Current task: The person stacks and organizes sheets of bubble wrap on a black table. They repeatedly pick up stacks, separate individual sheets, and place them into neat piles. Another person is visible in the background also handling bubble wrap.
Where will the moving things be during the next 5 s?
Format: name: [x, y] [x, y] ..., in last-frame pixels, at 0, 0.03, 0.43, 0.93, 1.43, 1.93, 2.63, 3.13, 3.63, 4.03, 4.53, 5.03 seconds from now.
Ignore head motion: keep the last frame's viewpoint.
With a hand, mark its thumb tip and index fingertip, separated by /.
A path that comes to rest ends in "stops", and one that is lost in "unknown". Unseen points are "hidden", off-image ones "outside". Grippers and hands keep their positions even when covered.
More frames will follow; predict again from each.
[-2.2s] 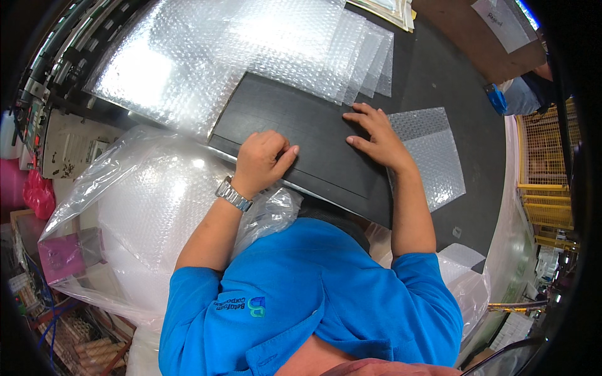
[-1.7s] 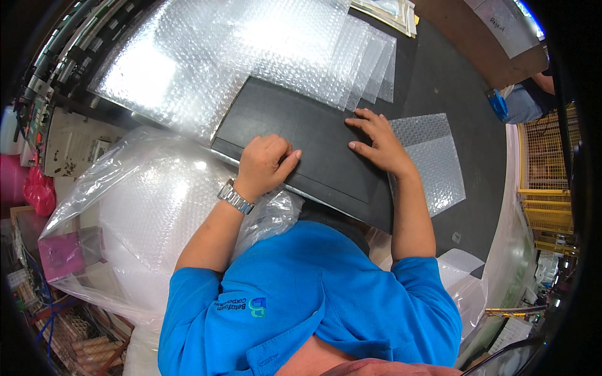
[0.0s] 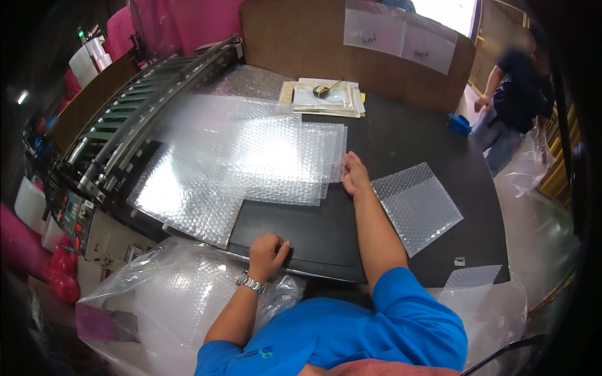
stack of bubble wrap sheets: [287, 160] [287, 159] [285, 161] [306, 163] [298, 204] [331, 231] [363, 165] [317, 206] [332, 190] [316, 184] [317, 166] [299, 205]
single bubble wrap sheet: hidden hidden hidden [277, 111] [277, 111] [298, 144] [272, 189] hidden hidden hidden hidden hidden
left hand: [288, 242]/[280, 246] [287, 242]/[279, 246] [240, 154]/[230, 144] [296, 171]/[281, 153] [260, 196]/[232, 180] [266, 171]/[269, 168] [257, 215]/[251, 204] [262, 184]/[261, 182] [295, 201]/[285, 175] [274, 229]/[262, 203] [268, 224]/[226, 189] [272, 252]/[235, 183]
right hand: [346, 155]/[346, 151] [346, 156]/[346, 151] [346, 153]/[341, 151] [339, 153]/[344, 147] [334, 181]/[329, 165] [382, 217]/[375, 189] [414, 184]/[397, 178] [354, 191]/[367, 166] [380, 184]/[377, 165] [369, 212]/[369, 175] [376, 200]/[379, 157] [357, 196]/[334, 150]

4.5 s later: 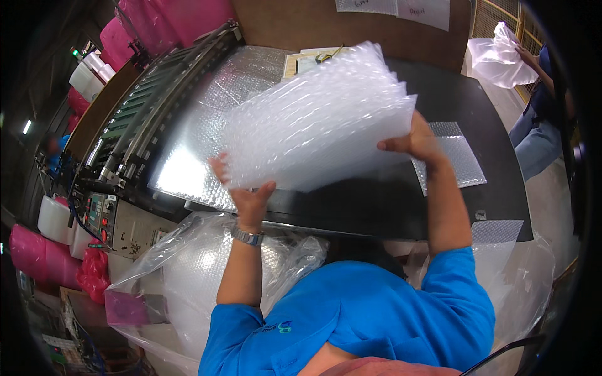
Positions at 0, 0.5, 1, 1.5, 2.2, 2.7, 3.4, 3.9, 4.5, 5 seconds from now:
stack of bubble wrap sheets: [318, 122] [304, 162] [306, 153] [256, 127] [242, 136] [247, 140] [256, 146] [264, 147] [277, 161] [279, 120]
thin bunch of bubble wrap sheets: hidden hidden hidden hidden hidden hidden hidden [363, 4] [248, 129] [147, 212]
left hand: [278, 183]/[235, 158] [285, 210]/[243, 151] [280, 189]/[257, 159] [257, 185]/[226, 173] [241, 189]/[205, 182] [241, 195]/[207, 187] [250, 199]/[215, 187] [257, 201]/[224, 190] [261, 203]/[227, 187] [277, 194]/[248, 176]
right hand: [380, 148]/[378, 107] [357, 143]/[329, 103] [386, 92]/[376, 47] [353, 120]/[343, 116] [335, 165]/[335, 152] [335, 156]/[334, 145] [306, 149]/[309, 141] [391, 5]/outside [262, 112]/[262, 98] [138, 238]/[101, 212]

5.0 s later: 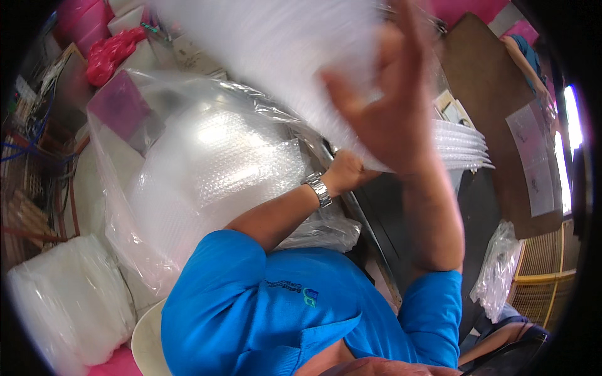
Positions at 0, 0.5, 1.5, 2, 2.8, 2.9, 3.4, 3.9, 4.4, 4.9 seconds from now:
stack of bubble wrap sheets: [451, 146] [425, 145] [355, 42] [364, 39] [356, 28] [356, 27] [360, 35] [375, 83] [453, 248] [378, 339]
thin bunch of bubble wrap sheets: [282, 52] [221, 154] stops
left hand: [385, 175]/[383, 138] [380, 170]/[374, 133] [328, 70]/[347, 72] [344, 74]/[362, 75] [343, 75]/[366, 75] [346, 76]/[369, 77] [347, 79]/[371, 83] [352, 108]/[368, 110] [403, 222]/[411, 202] [392, 206]/[397, 193]
right hand: [327, 72]/[344, 0] [248, 185]/[212, 163] [360, 192]/[355, 174] [358, 191]/[353, 174] [356, 190]/[352, 172] [356, 190]/[352, 172] [358, 190]/[354, 173] [399, 202]/[386, 164] [438, 302]/[441, 286] [371, 367]/[375, 363]

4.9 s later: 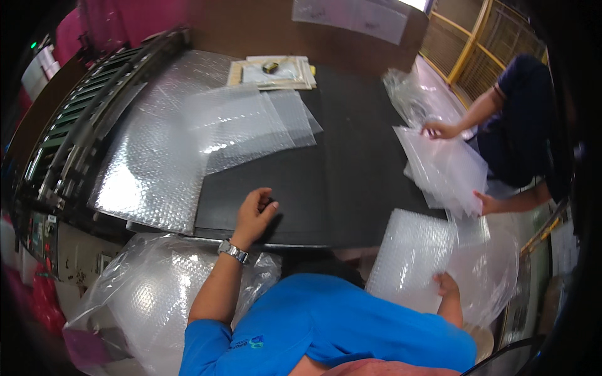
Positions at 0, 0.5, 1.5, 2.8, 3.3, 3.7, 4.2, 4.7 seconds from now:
stack of bubble wrap sheets: [411, 258] [422, 295] [411, 293] hidden hidden hidden hidden hidden
left hand: [274, 205]/[268, 192] [265, 204]/[260, 191] [270, 205]/[264, 193] [274, 206]/[267, 194] [269, 207]/[264, 196] [266, 204]/[260, 192] stops
right hand: [432, 278]/[432, 271] [438, 306]/[440, 296] [434, 280]/[437, 275] [336, 217]/[326, 199] [267, 189]/[259, 178] [264, 197]/[254, 188] [263, 204]/[252, 189] [264, 203]/[252, 189]

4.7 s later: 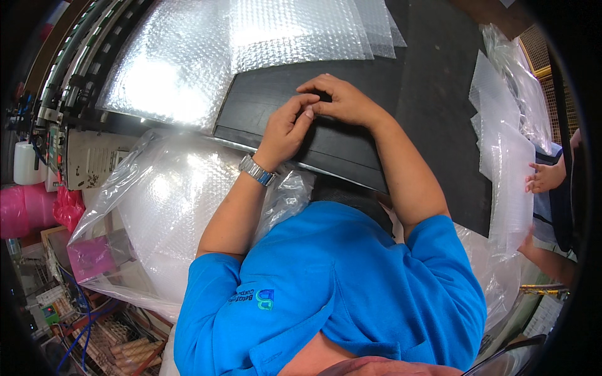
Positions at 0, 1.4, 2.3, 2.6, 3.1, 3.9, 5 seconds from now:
single bubble wrap sheet: [299, 30] [299, 30] [299, 30] [299, 30] [299, 30] [299, 30] [284, 48]
right hand: [312, 110]/[301, 89] [313, 108]/[302, 90] [314, 107]/[302, 90] [314, 108]/[302, 89] [314, 107]/[302, 88] [312, 107]/[302, 89] [340, 65]/[341, 57]

